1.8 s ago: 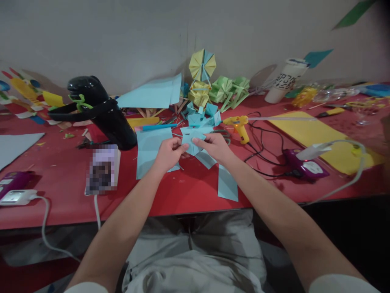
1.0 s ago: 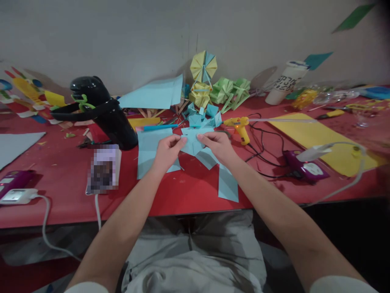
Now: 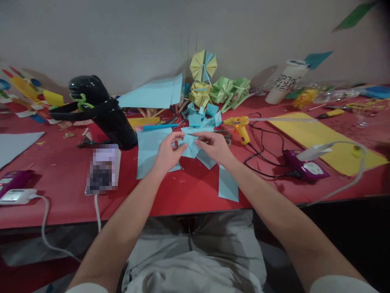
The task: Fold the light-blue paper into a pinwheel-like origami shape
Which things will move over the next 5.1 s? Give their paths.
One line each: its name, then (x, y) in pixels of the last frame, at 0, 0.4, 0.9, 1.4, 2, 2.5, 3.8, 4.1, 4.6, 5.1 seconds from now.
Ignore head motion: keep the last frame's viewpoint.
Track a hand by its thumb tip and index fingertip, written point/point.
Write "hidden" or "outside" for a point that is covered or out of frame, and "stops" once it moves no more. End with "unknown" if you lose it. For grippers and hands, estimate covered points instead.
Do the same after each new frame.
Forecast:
left hand: (187, 144)/(186, 137) (185, 145)/(184, 138) (190, 143)/(190, 147) (191, 144)/(188, 145) (185, 136)/(189, 140) (187, 145)/(187, 140) (188, 143)/(185, 142) (188, 143)/(183, 141) (188, 144)/(181, 139) (188, 144)/(182, 143)
right hand: (194, 141)/(192, 136) (192, 143)/(189, 136) (191, 144)/(194, 144) (192, 143)/(197, 147) (194, 145)/(191, 142) (193, 140)/(195, 142) (191, 143)/(195, 139) (191, 143)/(196, 145) (190, 145)/(201, 148) (190, 145)/(201, 148)

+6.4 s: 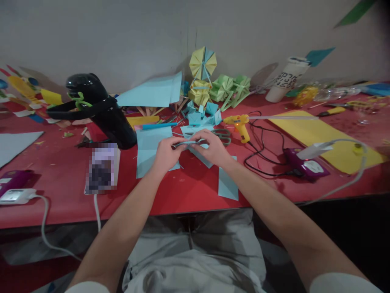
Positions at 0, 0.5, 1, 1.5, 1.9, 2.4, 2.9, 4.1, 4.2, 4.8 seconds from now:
left hand: (186, 145)/(189, 142) (190, 145)/(190, 147) (189, 146)/(188, 148) (189, 147)/(190, 150) (185, 146)/(186, 150) (189, 145)/(186, 149) (191, 142)/(190, 141) (187, 139)/(189, 140) (187, 138)/(189, 141) (192, 146)/(191, 146)
right hand: (190, 144)/(190, 142) (190, 144)/(190, 143) (190, 145)/(190, 146) (191, 145)/(193, 148) (189, 146)/(192, 148) (189, 146)/(191, 149) (190, 142)/(194, 149) (198, 145)/(199, 148) (199, 145)/(198, 147) (193, 144)/(195, 149)

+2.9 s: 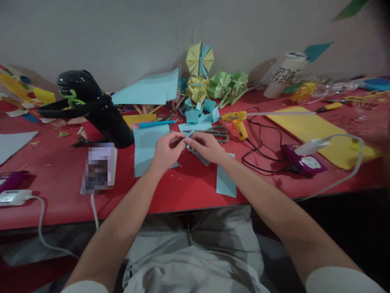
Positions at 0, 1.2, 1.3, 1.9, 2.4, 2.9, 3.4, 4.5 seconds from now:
small folded light-blue origami paper: (189, 140) (189, 142) (189, 143) (191, 148) (192, 152) (193, 143) (193, 142) (187, 142)
right hand: (187, 140)/(191, 147) (195, 143)/(196, 146) (196, 143)/(195, 145) (190, 141)/(192, 147) (190, 142)/(194, 148) (193, 132)/(197, 140) (194, 132)/(195, 138) (187, 143)/(191, 143)

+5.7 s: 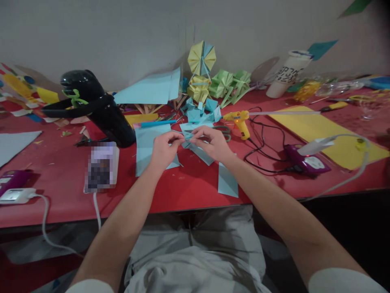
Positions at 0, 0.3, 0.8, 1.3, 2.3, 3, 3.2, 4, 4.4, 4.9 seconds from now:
left hand: (183, 140)/(184, 141) (186, 139)/(181, 130) (184, 139)/(181, 130) (184, 138)/(179, 130) (185, 132)/(185, 135) (189, 142)/(185, 125) (188, 142)/(186, 124) (186, 136)/(188, 133) (186, 139)/(191, 132) (188, 138)/(191, 137)
right hand: (190, 141)/(194, 142) (191, 140)/(195, 140) (192, 138)/(196, 139) (191, 140)/(194, 141) (194, 138)/(191, 138) (190, 140)/(197, 133) (191, 139)/(198, 133) (190, 139)/(192, 142) (195, 131)/(194, 142) (192, 138)/(192, 134)

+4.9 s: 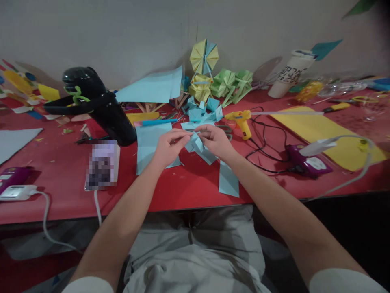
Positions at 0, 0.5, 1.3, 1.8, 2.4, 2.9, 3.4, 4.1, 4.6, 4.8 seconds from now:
small folded light-blue origami paper: (194, 142) (195, 148) (198, 153) (197, 152) (196, 152) (197, 153) (199, 155) (199, 149) (198, 143) (197, 143)
left hand: (190, 136)/(193, 136) (193, 145)/(189, 149) (195, 150)/(191, 154) (193, 149)/(190, 153) (193, 147)/(190, 152) (193, 149)/(191, 152) (195, 152)/(192, 155) (194, 146)/(191, 150) (195, 144)/(191, 141) (194, 143)/(189, 141)
right hand: (194, 137)/(194, 133) (192, 143)/(192, 144) (192, 143)/(197, 149) (194, 144)/(198, 149) (193, 145)/(192, 148) (193, 145)/(194, 150) (194, 145)/(199, 150) (196, 138)/(201, 144) (197, 130)/(197, 137) (196, 131)/(197, 138)

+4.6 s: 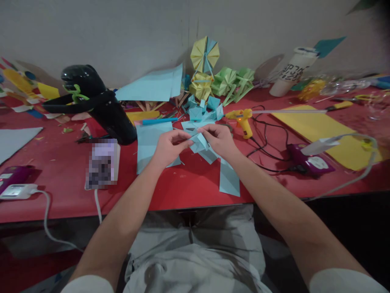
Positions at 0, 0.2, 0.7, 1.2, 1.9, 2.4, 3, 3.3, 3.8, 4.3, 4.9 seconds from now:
small folded light-blue origami paper: (199, 142) (197, 143) (190, 137) (190, 140) (189, 141) (190, 140) (190, 141) (191, 142) (190, 144) (191, 145) (190, 141)
left hand: (196, 143)/(191, 140) (194, 142)/(190, 140) (186, 136)/(184, 133) (189, 136)/(188, 136) (188, 138)/(189, 140) (188, 138)/(189, 139) (188, 138)/(190, 137) (188, 139)/(191, 138) (188, 140)/(190, 140) stops
right hand: (198, 129)/(197, 136) (197, 130)/(198, 137) (193, 136)/(195, 136) (193, 138)/(196, 141) (192, 139)/(191, 137) (193, 138)/(195, 140) (191, 140)/(193, 134) (191, 140)/(192, 137) (190, 141)/(192, 139) (190, 139)/(193, 142) (192, 139)/(196, 140)

